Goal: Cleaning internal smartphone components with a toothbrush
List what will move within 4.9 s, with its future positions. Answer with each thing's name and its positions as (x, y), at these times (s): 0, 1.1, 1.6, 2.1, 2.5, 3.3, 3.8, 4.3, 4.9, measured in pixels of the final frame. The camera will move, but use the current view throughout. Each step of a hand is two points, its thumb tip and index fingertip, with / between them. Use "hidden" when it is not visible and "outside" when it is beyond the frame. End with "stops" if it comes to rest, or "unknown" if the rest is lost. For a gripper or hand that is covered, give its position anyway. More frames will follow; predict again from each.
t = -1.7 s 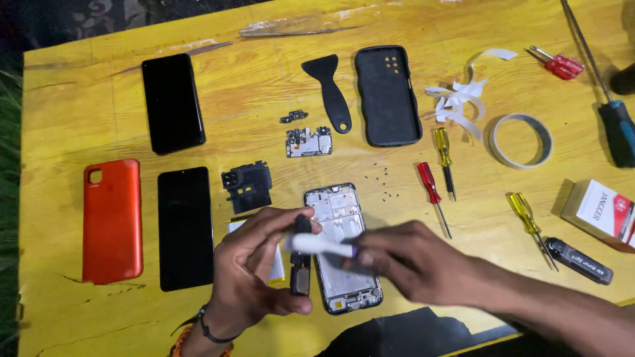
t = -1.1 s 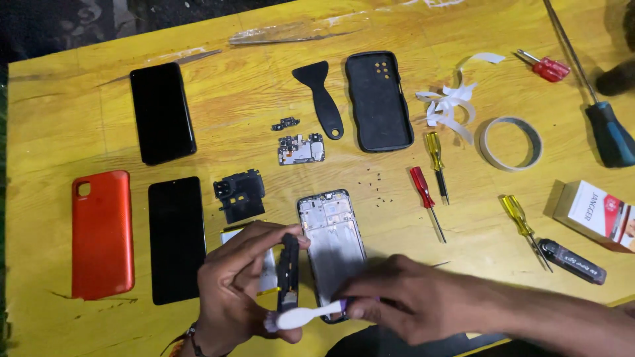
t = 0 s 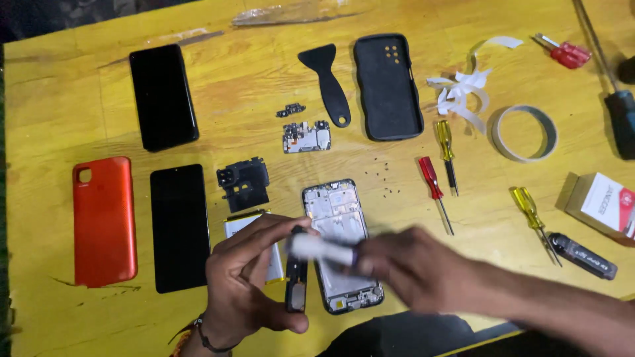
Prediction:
white and purple toothbrush: (345, 256) (340, 260) (343, 237) (345, 233) (333, 292) (348, 232) (360, 230) (370, 225) (354, 236)
narrow black speaker module: (297, 271) (292, 272) (293, 276) (290, 273) (285, 263) (292, 267) (342, 276) (339, 256) (279, 273)
left hand: (304, 328)/(298, 223) (303, 329)/(294, 221) (308, 326)/(299, 226) (299, 322)/(294, 220) (298, 325)/(291, 221) (304, 323)/(306, 236) (352, 322)/(326, 236) (350, 284)/(329, 232) (280, 330)/(297, 210)
right hand: (361, 267)/(351, 274) (355, 272)/(364, 282) (359, 250)/(354, 260) (358, 244)/(356, 250) (353, 300)/(343, 298) (364, 246)/(360, 258) (351, 280)/(353, 284) (345, 273)/(368, 274) (364, 249)/(355, 257)

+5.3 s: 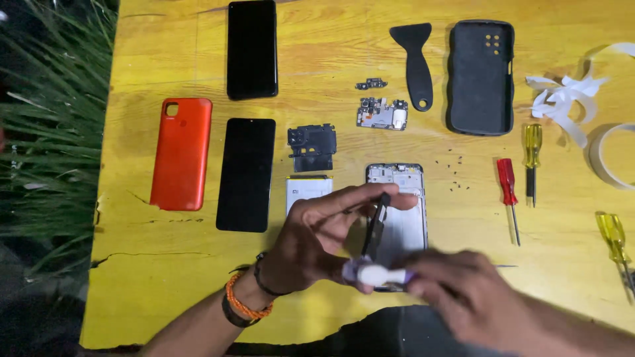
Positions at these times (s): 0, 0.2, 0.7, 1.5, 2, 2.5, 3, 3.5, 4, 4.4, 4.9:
white and purple toothbrush: (399, 276) (401, 272) (508, 168) (533, 149) (529, 151) (528, 153) (529, 152) (543, 147) (552, 140) (540, 134) (496, 162)
narrow black speaker module: (376, 228) (377, 227) (322, 102) (312, 108) stops
phone motherboard: (382, 114) (382, 114) (382, 114) (382, 114) (382, 114) (382, 114) (382, 114) (382, 114) (383, 119) (452, 171) (433, 220)
left hand: (327, 237)/(394, 190) (364, 263)/(393, 186) (312, 93)/(333, 83) (306, 116)/(307, 104) (318, 152)/(324, 139) (296, 119)/(313, 109) (315, 149)/(321, 135) (348, 120)/(355, 107) (373, 136)/(391, 83) (422, 184)/(475, 139) (426, 271)/(448, 191)
right hand: (413, 286)/(404, 287) (413, 284)/(401, 279) (516, 182)/(487, 192) (539, 166)/(507, 178) (534, 165)/(506, 177) (534, 167)/(506, 178) (536, 166)/(506, 178) (549, 161)/(525, 190) (557, 155)/(517, 164) (489, 175)/(490, 153) (456, 208)/(449, 192)

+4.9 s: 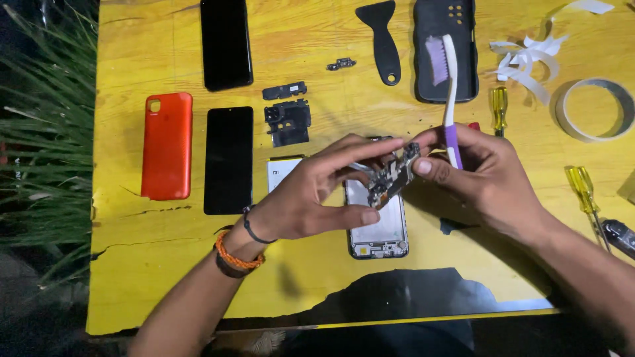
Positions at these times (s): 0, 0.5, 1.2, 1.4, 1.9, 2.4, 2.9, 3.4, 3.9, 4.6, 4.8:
white and purple toothbrush: (449, 119) (449, 124) (425, 136) (424, 141) (427, 144) (388, 190) (392, 190) (396, 177) (400, 162) (398, 159) (392, 197)
phone motherboard: (393, 177) (387, 211) (342, 162) (371, 182) (361, 177) (320, 149) (320, 150) (319, 152) (329, 159) (345, 172) (340, 166)
left hand: (378, 216)/(397, 143) (376, 251)/(401, 168) (343, 202)/(346, 118) (370, 222)/(369, 134) (366, 223)/(361, 129) (329, 196)/(317, 103) (327, 202)/(317, 106) (329, 200)/(317, 106) (336, 206)/(327, 112) (345, 217)/(344, 130) (343, 213)/(340, 124)
right hand: (416, 166)/(412, 153) (405, 194)/(415, 177) (416, 167)/(401, 166) (398, 196)/(399, 190) (420, 167)/(403, 191) (400, 198)/(388, 220) (405, 198)/(384, 211) (408, 185)/(416, 209) (411, 169)/(393, 181) (410, 170)/(390, 181) (405, 204)/(387, 208)

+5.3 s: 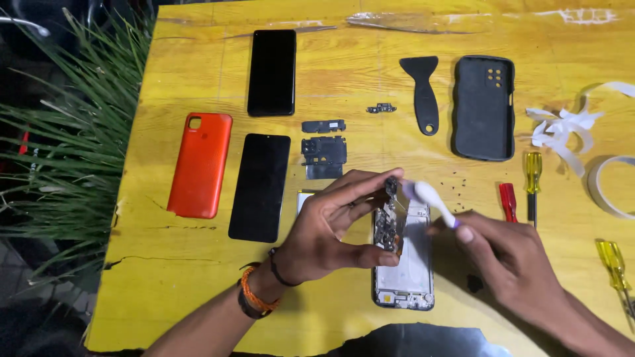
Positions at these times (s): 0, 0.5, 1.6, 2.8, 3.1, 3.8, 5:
white and purple toothbrush: (447, 216) (447, 210) (435, 220) (466, 298) (475, 223) (435, 232) (436, 238)
phone motherboard: (391, 216) (395, 219) (378, 202) (423, 247) (399, 220) (393, 214) (389, 210)
left hand: (389, 261)/(393, 175) (392, 264)/(395, 178) (380, 249)/(379, 157) (440, 289)/(417, 202) (409, 259)/(392, 177) (393, 262)/(393, 165) (389, 259)/(387, 162)
right hand: (461, 232)/(433, 231) (458, 224)/(433, 225) (447, 234)/(439, 248) (453, 271)/(444, 255) (485, 240)/(454, 237) (451, 249)/(431, 239) (450, 252)/(441, 268)

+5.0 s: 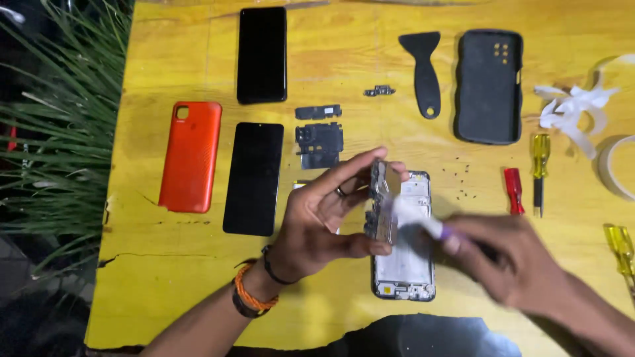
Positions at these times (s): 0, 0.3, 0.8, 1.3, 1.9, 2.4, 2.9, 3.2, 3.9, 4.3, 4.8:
white and purple toothbrush: (435, 228) (442, 207) (443, 213) (439, 236) (438, 232) (430, 251) (438, 242) (438, 237) (442, 216) (435, 249) (434, 244)
phone motherboard: (383, 202) (393, 213) (396, 217) (386, 209) (385, 205) (392, 210) (382, 205) (374, 202) (388, 216) (392, 215) (386, 213)
left hand: (384, 254)/(381, 151) (388, 263)/(389, 166) (393, 269)/(395, 169) (386, 262)/(387, 157) (387, 257)/(385, 156) (389, 263)/(389, 164) (381, 261)/(375, 150) (379, 256)/(373, 150) (390, 268)/(388, 162) stops
right hand: (449, 243)/(440, 259) (449, 227)/(427, 215) (457, 232)/(440, 219) (452, 251)/(444, 258) (455, 246)/(441, 251) (440, 266)/(422, 245) (450, 254)/(426, 242) (453, 245)/(439, 243) (456, 233)/(443, 233) (447, 261)/(422, 245) (451, 257)/(451, 269)

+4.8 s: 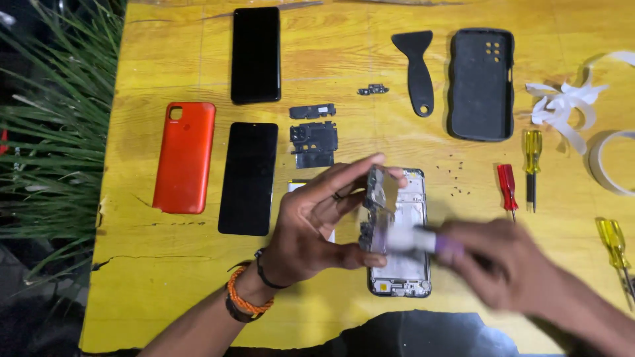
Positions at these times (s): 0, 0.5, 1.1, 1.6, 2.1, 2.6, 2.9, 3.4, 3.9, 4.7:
white and purple toothbrush: (427, 241) (423, 218) (409, 258) (411, 257) (413, 244) (417, 238) (427, 215) (426, 229) (419, 251) (426, 228)
left hand: (380, 267)/(376, 158) (379, 259)/(368, 155) (377, 261)/(374, 160) (376, 264)/(374, 160) (374, 257)/(367, 153) (379, 266)/(372, 156) (376, 258)/(371, 155) (368, 260)/(363, 148) (371, 264)/(371, 153) (380, 275)/(371, 163)
right hand: (443, 253)/(444, 265) (439, 233)/(426, 241) (423, 272)/(405, 252) (427, 269)/(408, 269) (430, 260)/(422, 268) (433, 250)/(430, 259) (436, 234)/(426, 231) (437, 244)/(445, 262) (433, 265)/(436, 280) (437, 244)/(422, 227)

